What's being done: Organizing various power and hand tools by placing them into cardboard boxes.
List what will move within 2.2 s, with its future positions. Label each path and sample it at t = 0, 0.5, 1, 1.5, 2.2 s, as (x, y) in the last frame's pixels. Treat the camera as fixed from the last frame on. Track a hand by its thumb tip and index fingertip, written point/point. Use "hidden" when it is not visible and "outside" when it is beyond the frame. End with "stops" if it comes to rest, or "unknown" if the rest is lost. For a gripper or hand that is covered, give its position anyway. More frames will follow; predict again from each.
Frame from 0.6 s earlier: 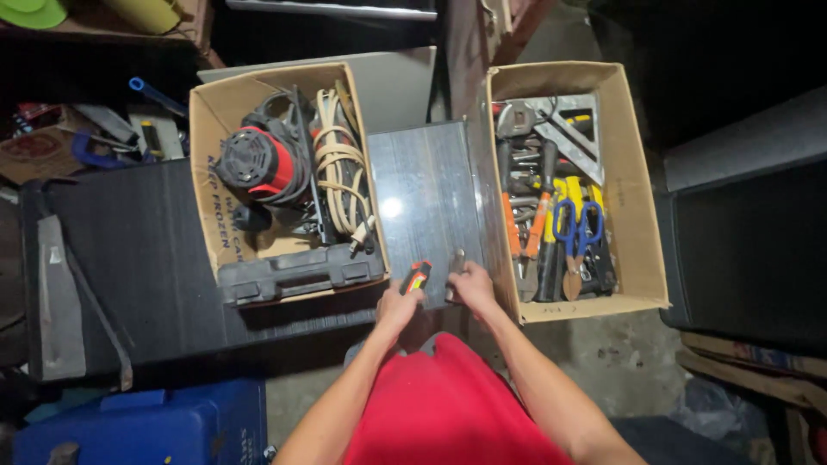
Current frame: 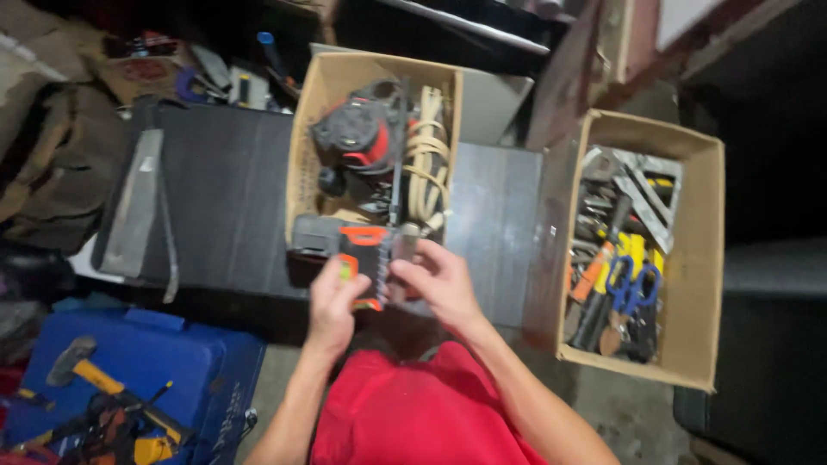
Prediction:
orange and black level with bit holder: (364, 266) (291, 271) (322, 284) (295, 278) (295, 278)
small silver metal tool: (403, 258) (316, 267) (338, 277) (349, 265) (369, 246)
cardboard box of power tools: (375, 161) (375, 161) (375, 161) (472, 215) (464, 197)
left hand: (366, 278)/(371, 253) (275, 267)/(271, 262) (306, 284)/(295, 271) (387, 229)/(379, 210) (432, 211)/(421, 201)
right hand: (400, 265)/(396, 252) (304, 271)/(311, 257) (336, 277)/(346, 264) (505, 202)/(510, 190) (575, 234)/(573, 229)

